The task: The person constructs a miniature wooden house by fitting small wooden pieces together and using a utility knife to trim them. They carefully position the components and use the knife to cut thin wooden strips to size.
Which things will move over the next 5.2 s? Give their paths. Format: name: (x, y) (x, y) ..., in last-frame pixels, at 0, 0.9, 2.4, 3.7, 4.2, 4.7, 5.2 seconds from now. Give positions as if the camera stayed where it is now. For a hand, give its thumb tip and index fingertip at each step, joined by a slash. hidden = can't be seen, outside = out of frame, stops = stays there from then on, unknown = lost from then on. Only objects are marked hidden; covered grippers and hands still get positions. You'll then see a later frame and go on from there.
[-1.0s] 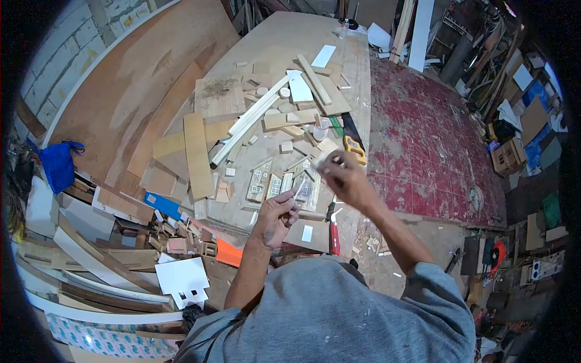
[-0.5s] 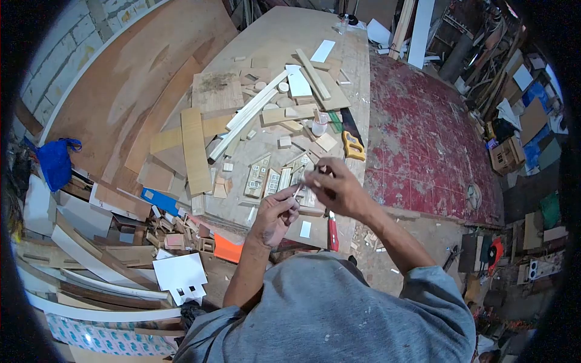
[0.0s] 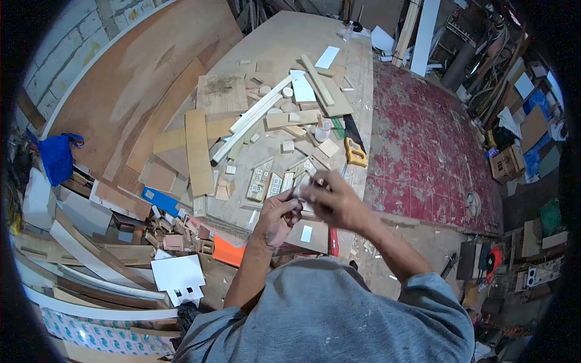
small sanding block: (303, 186) (304, 185) (313, 180) (304, 194) (301, 187) (297, 185) (295, 198)
left hand: (295, 199)/(303, 187) (294, 205)/(300, 195) (299, 206)/(303, 193) (295, 207)/(302, 195) (298, 205)/(302, 196) (291, 197)/(295, 196) (284, 196)/(289, 193)
right hand: (316, 197)/(308, 184) (316, 195)/(304, 182) (321, 195)/(311, 178) (317, 202)/(306, 189) (311, 204)/(303, 190) (305, 204)/(296, 187) (311, 214)/(298, 199)

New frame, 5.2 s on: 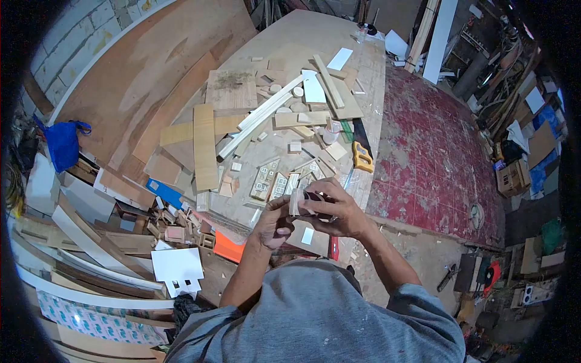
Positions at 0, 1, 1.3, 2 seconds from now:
small sanding block: (298, 202) (312, 184) (306, 193) (308, 195)
right hand: (312, 219)/(300, 204) (318, 202)/(312, 185) (317, 209)/(307, 198) (320, 221)/(304, 192)

